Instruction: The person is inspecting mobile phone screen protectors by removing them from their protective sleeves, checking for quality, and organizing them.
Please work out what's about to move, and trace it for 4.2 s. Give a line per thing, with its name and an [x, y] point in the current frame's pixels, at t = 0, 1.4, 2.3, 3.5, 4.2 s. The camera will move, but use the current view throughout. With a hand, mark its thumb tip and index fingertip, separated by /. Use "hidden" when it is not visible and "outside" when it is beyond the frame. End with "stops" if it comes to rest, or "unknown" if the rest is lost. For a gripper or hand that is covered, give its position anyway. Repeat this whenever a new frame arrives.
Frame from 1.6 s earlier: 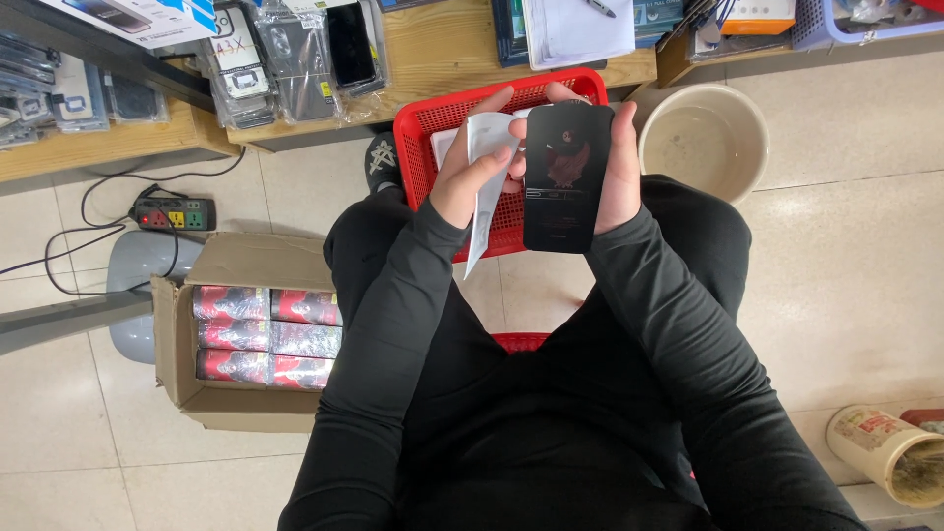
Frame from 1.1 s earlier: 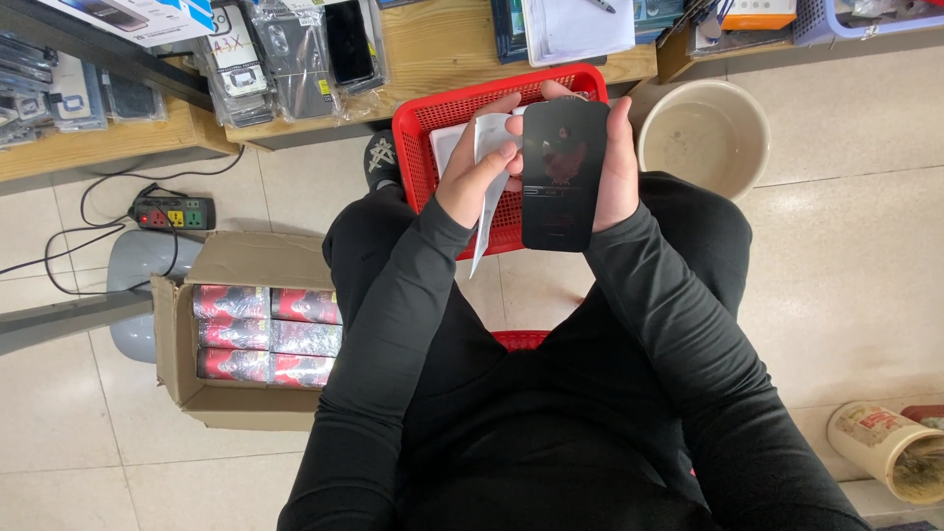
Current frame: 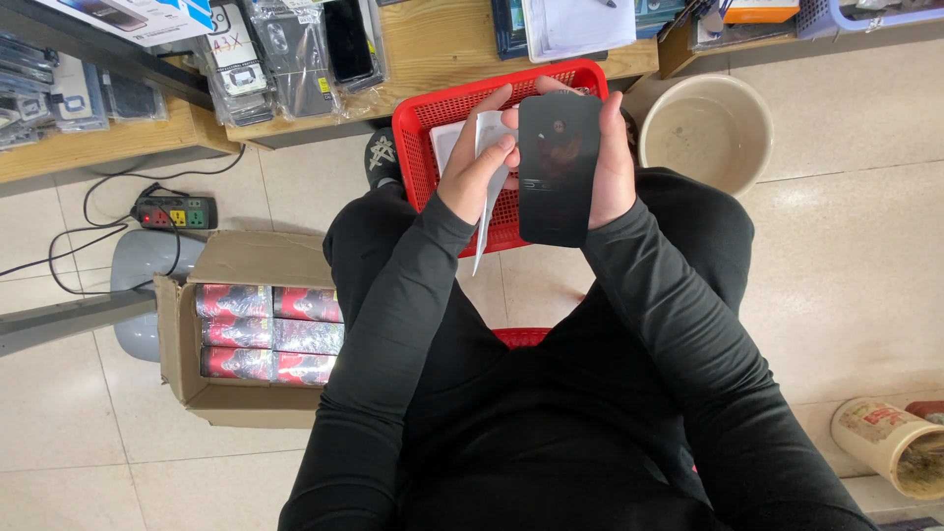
black glass screen protector: [558, 168] [575, 160] [575, 168] [620, 104] [576, 131]
white sleeve with handwriting: [491, 186] [512, 149] [525, 166] [511, 204] [516, 163]
left hand: [509, 135]/[509, 92] [519, 153]/[508, 152] [525, 169]/[513, 166] [531, 151]/[524, 148] [534, 160]/[532, 149]
right hand: [615, 96]/[535, 85] [602, 99]/[595, 46] [601, 106]/[584, 45] [722, 61]/[683, 41] [681, 58]/[664, 70]

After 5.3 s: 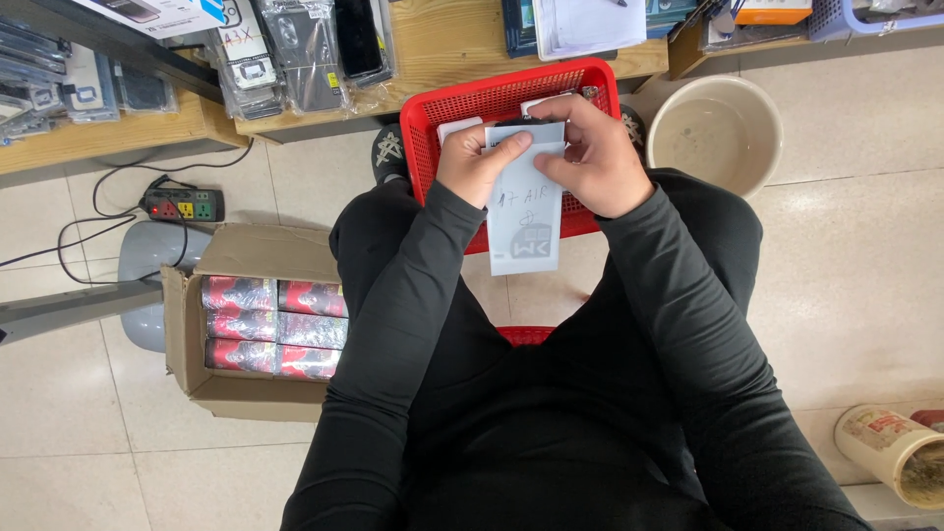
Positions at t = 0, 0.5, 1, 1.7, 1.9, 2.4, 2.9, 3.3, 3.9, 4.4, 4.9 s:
white sleeve with handwriting: [525, 201] [521, 202] [521, 197] [519, 192] [505, 170] [486, 146] [545, 152] [536, 160] [513, 187] [441, 133] [464, 145]
left hand: [526, 137]/[527, 141] [533, 145]/[528, 141] [532, 151]/[530, 145] [534, 149]/[529, 145] [515, 118]/[507, 129] [391, 75]/[446, 65] [534, 137]/[524, 136] [542, 150]/[536, 131] [501, 112]/[504, 152] [386, 61]/[410, 97] [419, 71]/[433, 114]
right hand: [540, 155]/[534, 115] [532, 164]/[530, 128] [541, 149]/[540, 139] [539, 140]/[536, 128] [517, 153]/[515, 129] [491, 211]/[474, 187] [562, 116]/[560, 146] [592, 84]/[580, 117] [558, 106]/[551, 129] [498, 197]/[493, 212] [498, 192]/[489, 192]

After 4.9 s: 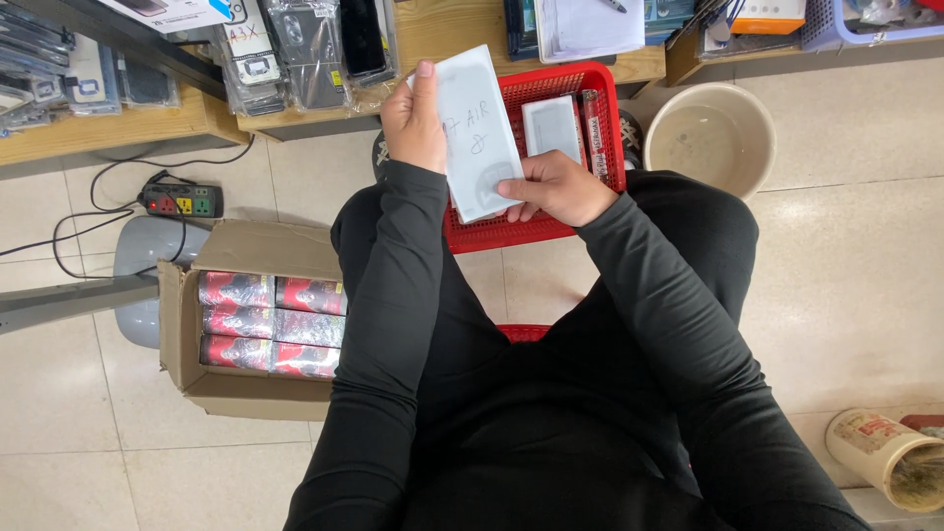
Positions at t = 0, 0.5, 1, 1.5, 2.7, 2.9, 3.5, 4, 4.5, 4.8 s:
white sleeve with handwriting: [472, 133] [528, 118] [459, 158] [443, 142] [469, 159] stops
plain white sleeve: [552, 133] [552, 133] [552, 133] [552, 133] [526, 149] [528, 154] [442, 140] [491, 145] [473, 140] [463, 141]
left hand: [425, 67]/[437, 110] [499, 134]/[496, 125] [433, 101]/[439, 96] [447, 104]/[455, 100] [464, 114]/[472, 116] [467, 117]/[475, 117] [442, 91]/[480, 74] [432, 89]/[524, 97] [429, 94]/[521, 97] [420, 92]/[512, 94]
right hand: [500, 188]/[491, 189] [533, 129]/[523, 141] [497, 170]/[492, 175] [483, 194]/[484, 205] [541, 172]/[580, 148] [545, 173]/[584, 146] [510, 143]/[506, 143] [491, 187]/[494, 214] [494, 209]/[490, 203] [488, 210]/[482, 195]

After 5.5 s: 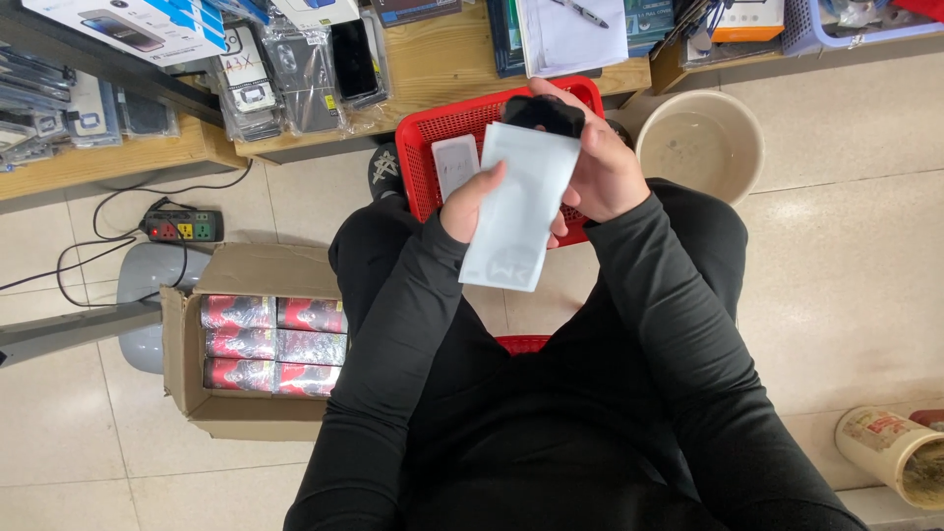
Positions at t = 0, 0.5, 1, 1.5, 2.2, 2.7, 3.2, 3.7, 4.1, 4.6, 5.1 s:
plain white sleeve: [518, 207] [565, 229] [562, 236] [528, 218] [475, 185] [427, 174] [395, 166] [451, 188] [445, 186] [410, 174] [396, 171]
black glass screen protector: [543, 118] [575, 140] [644, 104] [539, 190] [503, 180] [462, 160] [430, 146] [492, 177] [488, 176] [456, 157] [443, 152]
left hand: [502, 162]/[569, 173] [539, 201]/[598, 205] [542, 203]/[607, 209] [504, 156]/[579, 184] [460, 134]/[534, 138] [414, 115]/[482, 105] [373, 109]/[455, 106] [457, 126]/[518, 118] [451, 126]/[519, 128] [406, 111]/[479, 96] [391, 112]/[471, 114]
right hand: [586, 130]/[535, 87] [640, 109]/[569, 72] [753, 51]/[686, 24] [595, 91]/[537, 111] [545, 153]/[520, 92] [475, 234]/[440, 180] [461, 279]/[419, 234] [516, 184]/[483, 130] [521, 187]/[506, 111] [485, 243]/[460, 172] [463, 262]/[427, 210]

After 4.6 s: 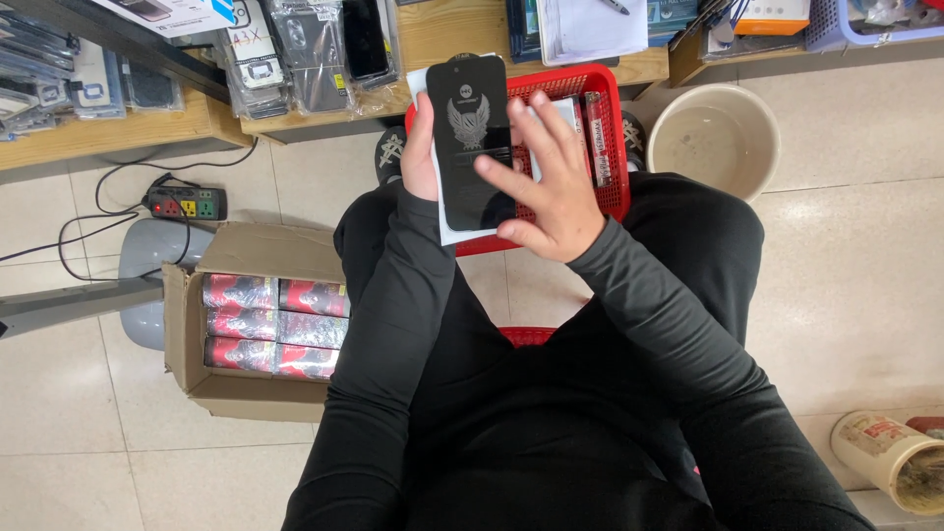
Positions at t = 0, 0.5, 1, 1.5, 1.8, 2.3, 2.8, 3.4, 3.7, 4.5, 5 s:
plain white sleeve: [444, 158] [430, 154] [477, 177] [492, 183] [482, 178] [437, 155] [475, 177] [471, 170] [429, 154] [494, 185] [494, 184]
black glass screen protector: [474, 143] [461, 138] [512, 170] [525, 185] [513, 175] [468, 139] [507, 165] [503, 164] [460, 140] [521, 179] [521, 181]
left hand: [424, 93]/[500, 81] [409, 94]/[492, 99] [473, 116]/[544, 113] [491, 126]/[569, 148] [471, 119]/[555, 138] [416, 97]/[499, 104] [468, 110]/[525, 100] [470, 105]/[531, 86] [410, 93]/[490, 103] [493, 138]/[507, 117] [483, 136]/[517, 109]
right hand: [501, 234]/[478, 159] [476, 252]/[442, 198] [531, 183]/[502, 121] [585, 160]/[572, 71] [582, 167]/[567, 82] [482, 275]/[438, 219] [516, 201]/[483, 142] [507, 236]/[480, 160] [470, 281]/[429, 227] [525, 197]/[501, 123] [549, 173]/[531, 99]

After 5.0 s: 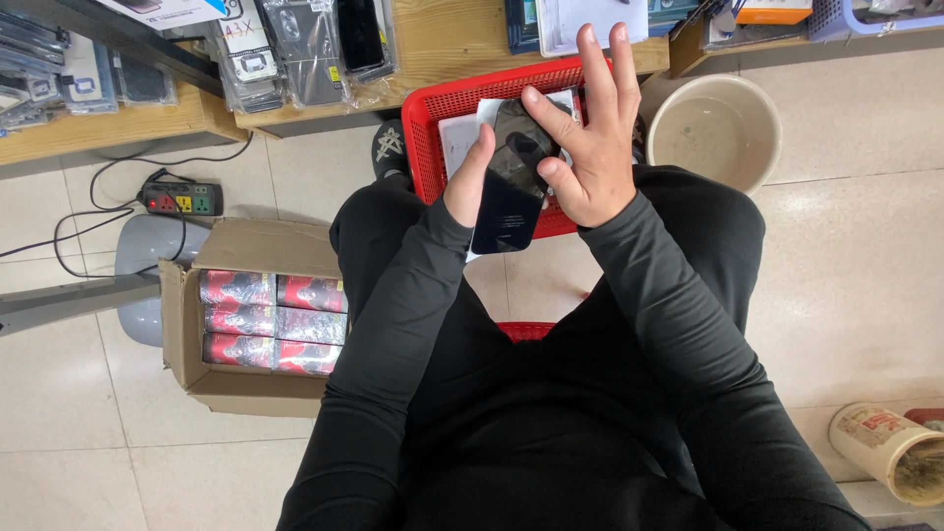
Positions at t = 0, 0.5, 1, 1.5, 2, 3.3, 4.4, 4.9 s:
plain white sleeve: [490, 178] [469, 167] [437, 152] [409, 136] [410, 135] [455, 154] [513, 175] [515, 159]
black glass screen protector: [518, 176] [500, 159] [468, 135] [428, 123] [427, 117] [482, 143] [538, 186] [539, 168]
left hand: [478, 129]/[513, 101] [453, 112]/[530, 108] [417, 96]/[442, 78] [365, 90]/[438, 61] [359, 90]/[381, 43] [427, 90]/[472, 46] [538, 172]/[560, 104] [538, 169]/[539, 76]
right hand: [545, 167]/[527, 91] [552, 158]/[543, 72] [520, 182]/[494, 111] [510, 212]/[478, 151] [486, 261]/[447, 199] [494, 288]/[458, 231] [617, 137]/[573, 82] [577, 125]/[565, 76]

